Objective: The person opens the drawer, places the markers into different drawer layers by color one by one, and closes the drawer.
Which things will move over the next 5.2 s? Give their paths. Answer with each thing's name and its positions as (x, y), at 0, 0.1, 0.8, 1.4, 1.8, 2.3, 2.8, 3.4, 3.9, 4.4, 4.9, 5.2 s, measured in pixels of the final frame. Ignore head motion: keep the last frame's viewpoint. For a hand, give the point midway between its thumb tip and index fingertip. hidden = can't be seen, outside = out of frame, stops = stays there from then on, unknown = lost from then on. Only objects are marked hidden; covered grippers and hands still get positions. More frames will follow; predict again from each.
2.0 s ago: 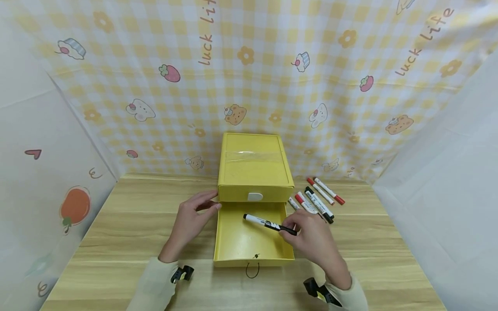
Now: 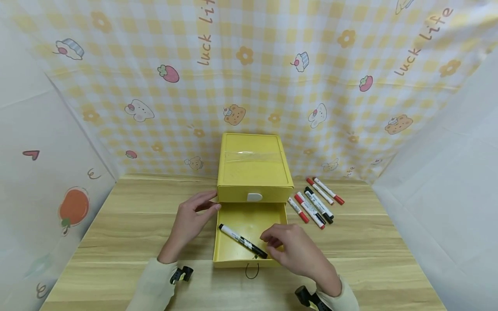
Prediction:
right hand: (261, 246) (263, 244) (303, 208) (319, 210) (318, 215) (320, 218) (319, 221) (320, 222) (323, 217) (322, 207) (329, 205) (335, 212)

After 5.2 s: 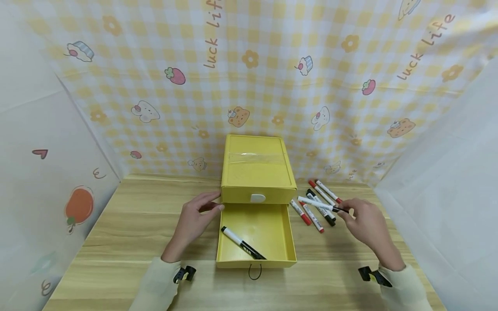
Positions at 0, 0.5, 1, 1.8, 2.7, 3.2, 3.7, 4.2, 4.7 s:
white marker with black cap and white end: (321, 206) (318, 213) (299, 214) (269, 214) (255, 219) (247, 224) (246, 226) (245, 227) (246, 239)
right hand: (337, 214) (333, 220) (313, 219) (283, 217) (269, 226) (266, 229) stops

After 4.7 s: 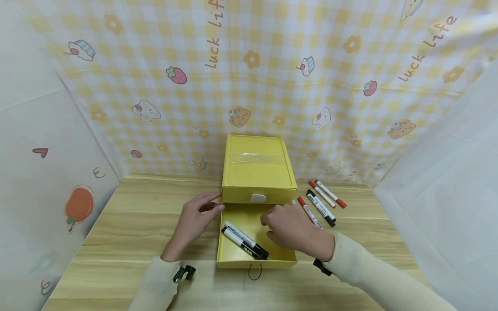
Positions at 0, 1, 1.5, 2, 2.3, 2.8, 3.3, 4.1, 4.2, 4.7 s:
right hand: (267, 230) (309, 211) (318, 209) (322, 213) (322, 215) (319, 218) (321, 216) stops

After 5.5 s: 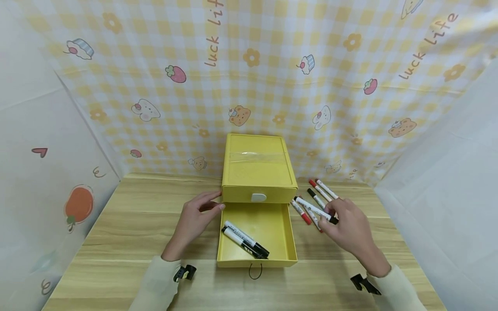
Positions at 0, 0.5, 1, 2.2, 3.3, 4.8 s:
white marker with black cap and bold lettering: (316, 210) (314, 220) (302, 221) (269, 215) (254, 223) (250, 227)
right hand: (324, 219) (324, 230) (311, 229) (276, 219) (260, 225) (261, 229)

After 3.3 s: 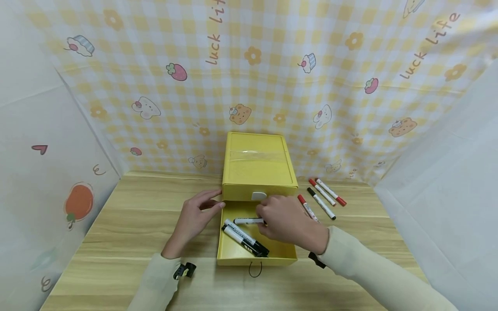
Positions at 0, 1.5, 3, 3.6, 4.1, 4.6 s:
right hand: (261, 224) (261, 228) (270, 224) (307, 207) (320, 201) (323, 210)

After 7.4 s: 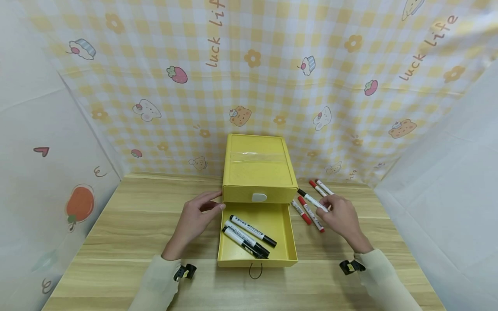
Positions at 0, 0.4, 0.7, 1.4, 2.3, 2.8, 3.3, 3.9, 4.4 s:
slim white marker with black cap: (315, 202) (315, 203) (317, 202) (319, 201) (314, 202) (294, 210) (277, 212) (260, 212) (254, 215)
right hand: (319, 209) (320, 210) (322, 209) (327, 208) (324, 210) (306, 216) (292, 217) (273, 216) (266, 218)

